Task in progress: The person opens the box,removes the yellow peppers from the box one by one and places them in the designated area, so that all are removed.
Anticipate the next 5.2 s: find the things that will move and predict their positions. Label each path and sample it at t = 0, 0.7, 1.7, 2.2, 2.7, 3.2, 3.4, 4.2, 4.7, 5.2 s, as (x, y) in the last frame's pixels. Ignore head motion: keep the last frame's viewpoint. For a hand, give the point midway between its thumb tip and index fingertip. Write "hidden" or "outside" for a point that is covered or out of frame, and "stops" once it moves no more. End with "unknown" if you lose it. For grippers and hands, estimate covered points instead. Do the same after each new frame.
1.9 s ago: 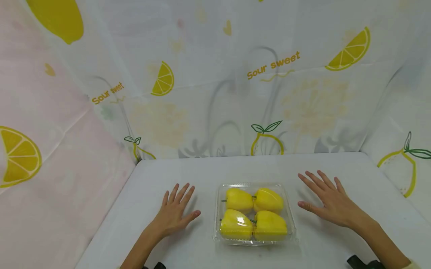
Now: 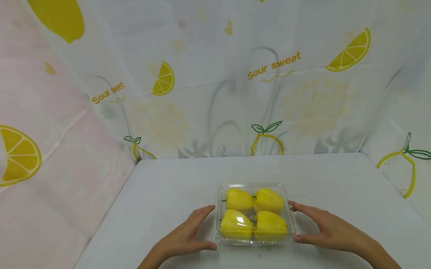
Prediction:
right hand: (288, 221) (288, 222) (288, 222) (289, 223) (289, 222) (288, 222) (289, 222) (290, 228) (292, 238) (294, 245)

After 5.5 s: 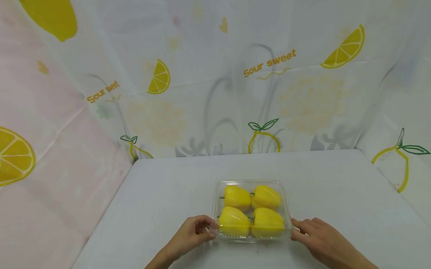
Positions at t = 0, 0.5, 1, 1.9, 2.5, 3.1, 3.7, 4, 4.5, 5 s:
clear plastic clamshell box: (251, 210) (251, 209) (250, 209) (249, 208) (249, 203) stops
right hand: (294, 240) (290, 237) (291, 232) (292, 186) (284, 165) (276, 168) (272, 174) (270, 178) (271, 181) (271, 182)

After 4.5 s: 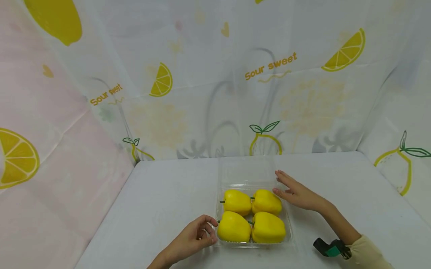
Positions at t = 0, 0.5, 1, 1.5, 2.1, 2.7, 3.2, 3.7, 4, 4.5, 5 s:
left hand: (213, 233) (214, 233) (213, 233) (213, 232) (213, 233) (213, 232) (213, 232) (213, 231) (215, 229) (225, 227) (227, 225)
right hand: (272, 183) (273, 184) (276, 184) (278, 191) (281, 205) (284, 217) stops

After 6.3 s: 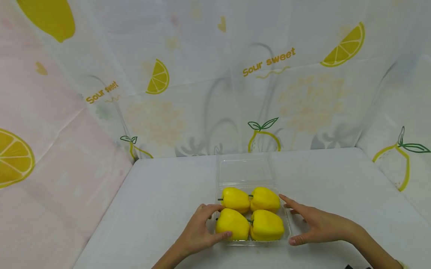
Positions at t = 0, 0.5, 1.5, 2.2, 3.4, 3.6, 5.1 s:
yellow bell pepper: (232, 225) (232, 223) (227, 218) (209, 207) (195, 203) stops
left hand: (226, 221) (224, 217) (216, 211) (197, 204) (184, 200) stops

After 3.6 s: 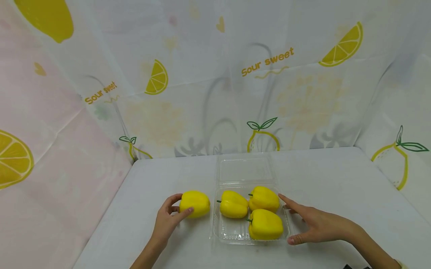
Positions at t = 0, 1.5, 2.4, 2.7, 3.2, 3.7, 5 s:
left hand: (184, 201) (183, 199) (184, 198) (187, 199) (198, 203) (213, 209) (247, 222)

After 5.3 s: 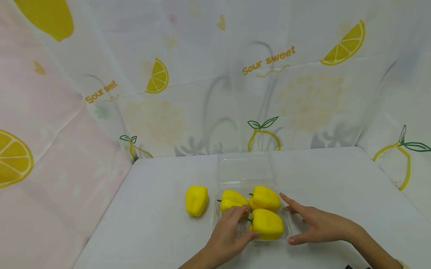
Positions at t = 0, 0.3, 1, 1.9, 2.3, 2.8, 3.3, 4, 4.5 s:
yellow bell pepper: (266, 224) (266, 224) (267, 224) (265, 223) (263, 223) (261, 222) (257, 220) (241, 216) (228, 210)
left hand: (252, 222) (256, 222) (260, 223) (257, 223) (254, 222) (251, 219) (246, 218) (230, 213) (216, 209)

